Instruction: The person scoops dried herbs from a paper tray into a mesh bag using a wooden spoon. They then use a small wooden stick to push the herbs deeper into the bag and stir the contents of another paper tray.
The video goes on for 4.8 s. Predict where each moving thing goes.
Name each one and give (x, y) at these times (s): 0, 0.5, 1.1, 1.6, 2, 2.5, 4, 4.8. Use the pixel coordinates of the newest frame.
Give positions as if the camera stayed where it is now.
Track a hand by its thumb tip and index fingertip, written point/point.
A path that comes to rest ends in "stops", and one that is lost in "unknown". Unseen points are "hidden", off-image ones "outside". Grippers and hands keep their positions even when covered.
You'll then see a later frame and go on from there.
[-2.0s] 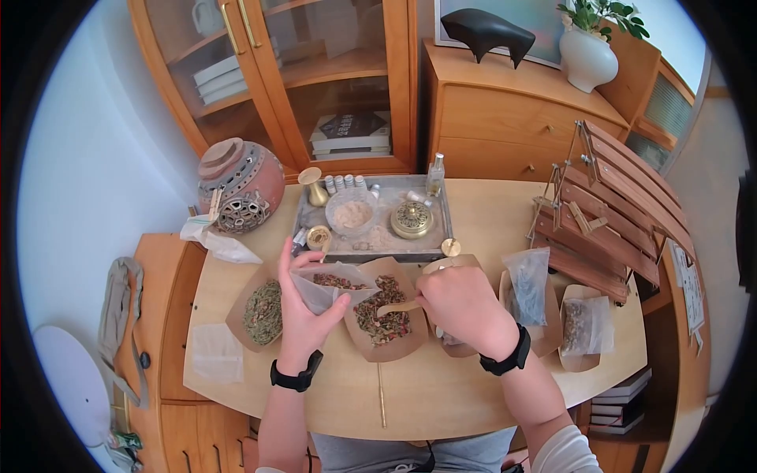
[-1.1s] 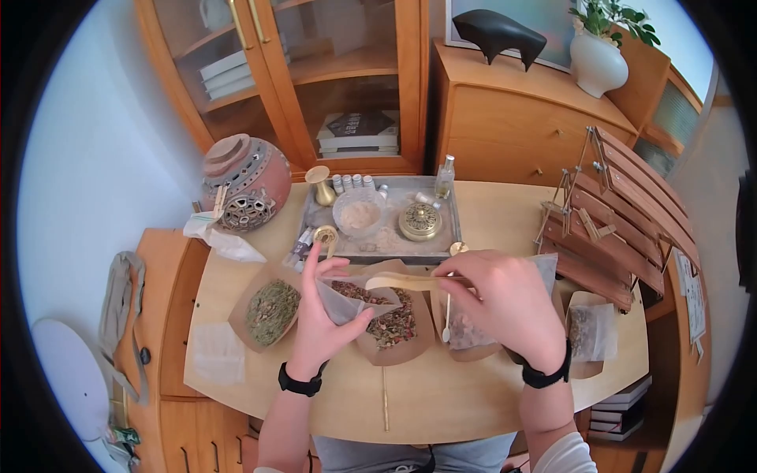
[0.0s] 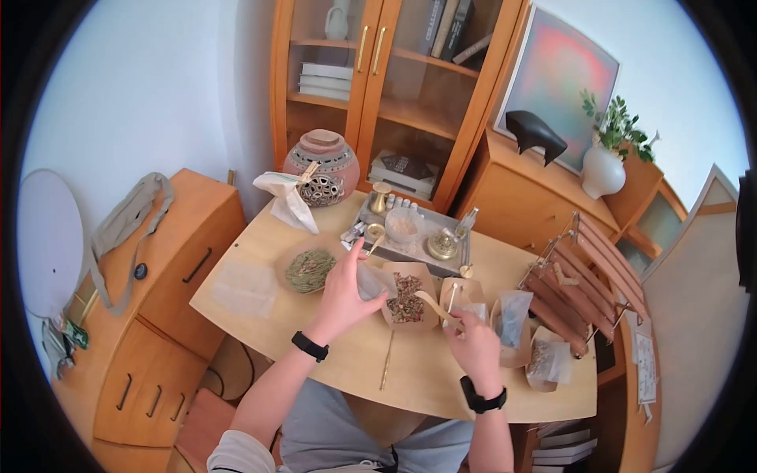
wooden tongs: (435, 307) (434, 304) (432, 275) (434, 280) stops
right hand: (449, 327)/(453, 319) (448, 327)/(450, 313) (453, 298)/(453, 286) (452, 300)/(454, 287) (450, 299)/(454, 290) (451, 302)/(456, 293) (445, 297)/(449, 288) (445, 299)/(448, 291)

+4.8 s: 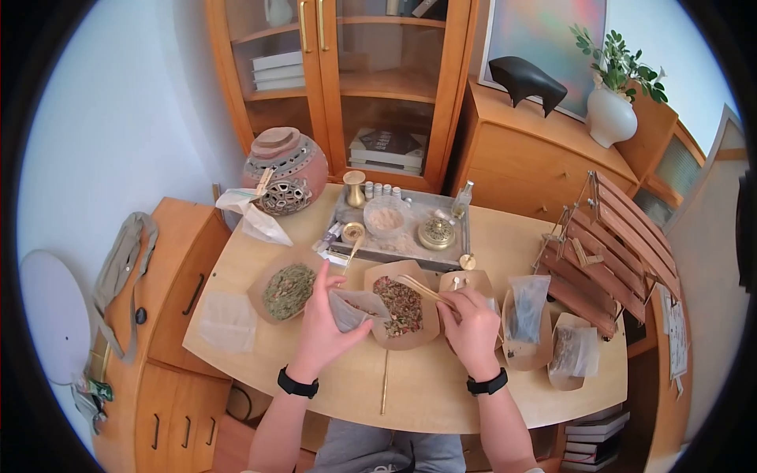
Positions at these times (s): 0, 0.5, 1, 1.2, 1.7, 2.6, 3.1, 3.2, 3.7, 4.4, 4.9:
wooden tongs: (425, 290) (421, 296) (402, 307) (408, 301) (432, 296) (421, 303) (424, 289) (420, 288) (426, 279) (419, 279) (419, 285)
left hand: (369, 324)/(323, 263) (371, 324)/(327, 262) (371, 325)/(327, 264) (371, 324)/(327, 263) (371, 324)/(327, 263) (363, 319)/(323, 261) (354, 312)/(312, 259) (360, 314)/(316, 261) (361, 314)/(319, 260) (360, 316)/(320, 262) (355, 314)/(319, 262)
right hand: (441, 306)/(444, 298) (439, 310)/(441, 301) (429, 318)/(431, 307) (430, 316)/(431, 306) (448, 308)/(452, 299) (449, 308)/(455, 313) (446, 296)/(458, 300) (440, 291)/(453, 297) (446, 290)/(456, 292) (436, 280)/(442, 280) (438, 282)/(449, 289)

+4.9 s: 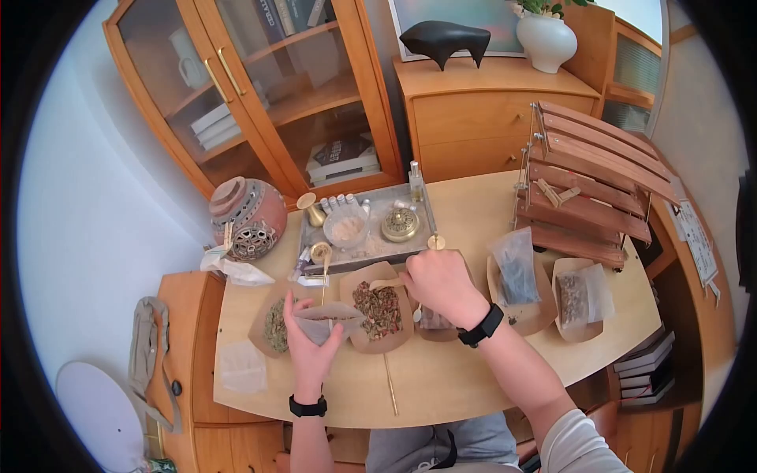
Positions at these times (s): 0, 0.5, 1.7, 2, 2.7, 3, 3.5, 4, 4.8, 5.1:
wooden tongs: (388, 283) (383, 291) (384, 304) (388, 294) (371, 289) (392, 285) (398, 288) (395, 287) (398, 288) (402, 295)
right hand: (405, 274)/(420, 277) (399, 282)/(412, 282) (402, 292)/(410, 290) (407, 284)/(414, 281) (398, 281)/(405, 279) (411, 275)/(420, 274) (414, 279)/(426, 276) (413, 277)/(422, 277) (417, 276)/(423, 278) (418, 287)/(420, 283)

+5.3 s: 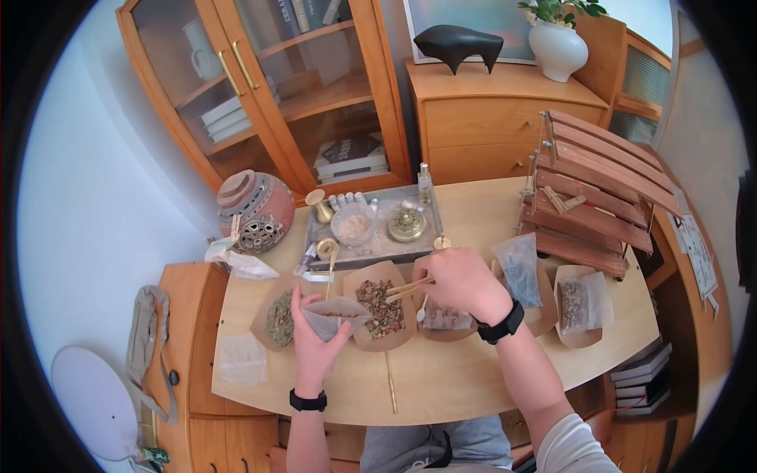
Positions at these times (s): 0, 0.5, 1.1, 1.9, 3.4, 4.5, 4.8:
wooden tongs: (408, 289) (405, 299) (409, 305) (409, 306) (396, 282) (389, 290) (389, 287)
right hand: (424, 285)/(426, 280) (422, 292)/(422, 289) (427, 291)/(428, 291) (428, 292)/(430, 291) (412, 280)/(420, 276) (404, 285)/(413, 282) (407, 285)/(413, 280)

